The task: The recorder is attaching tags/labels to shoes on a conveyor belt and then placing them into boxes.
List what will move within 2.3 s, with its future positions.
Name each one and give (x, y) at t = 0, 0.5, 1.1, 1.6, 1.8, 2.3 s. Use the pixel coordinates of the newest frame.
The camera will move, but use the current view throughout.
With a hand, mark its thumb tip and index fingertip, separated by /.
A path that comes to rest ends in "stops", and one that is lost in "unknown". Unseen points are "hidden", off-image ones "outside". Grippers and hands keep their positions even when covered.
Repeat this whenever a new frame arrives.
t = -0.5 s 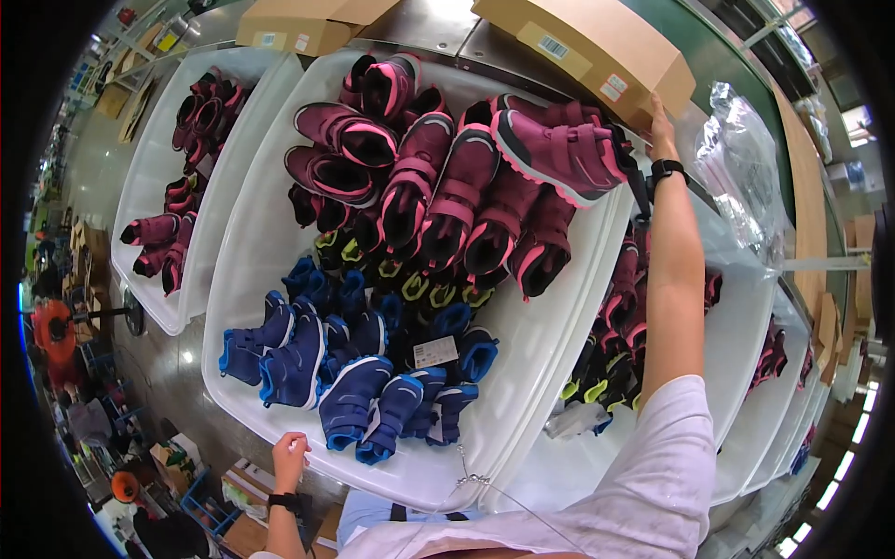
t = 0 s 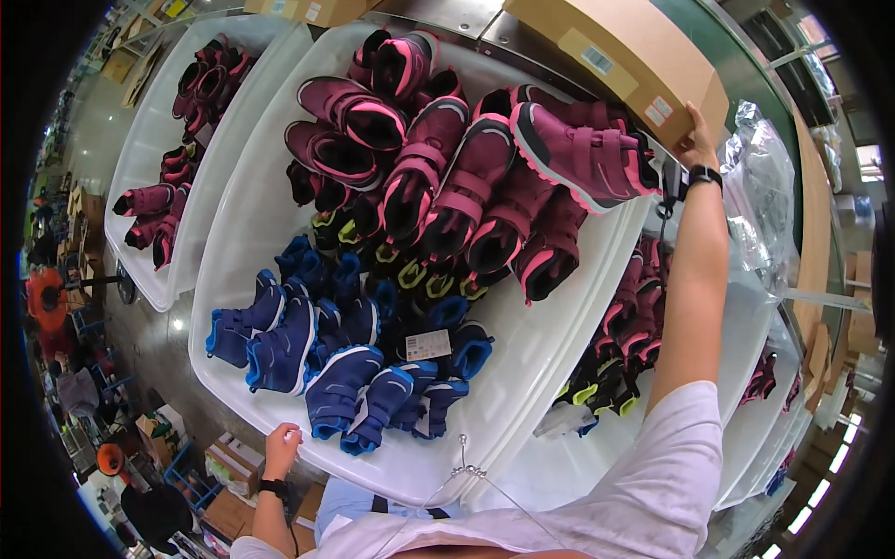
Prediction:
brown cardboard shoe box: (629, 59) (669, 118) (661, 337) (456, 497) (450, 532) (470, 480)
left hand: (297, 433)/(297, 429) (290, 452)/(290, 449) (298, 428)/(300, 417) (348, 482)/(355, 479) (330, 490)/(339, 495) (365, 480)/(364, 467)
right hand: (689, 102)/(680, 111) (714, 190)/(700, 188) (698, 451)/(688, 424) (495, 549)/(500, 538) outside (654, 547)/(644, 509)

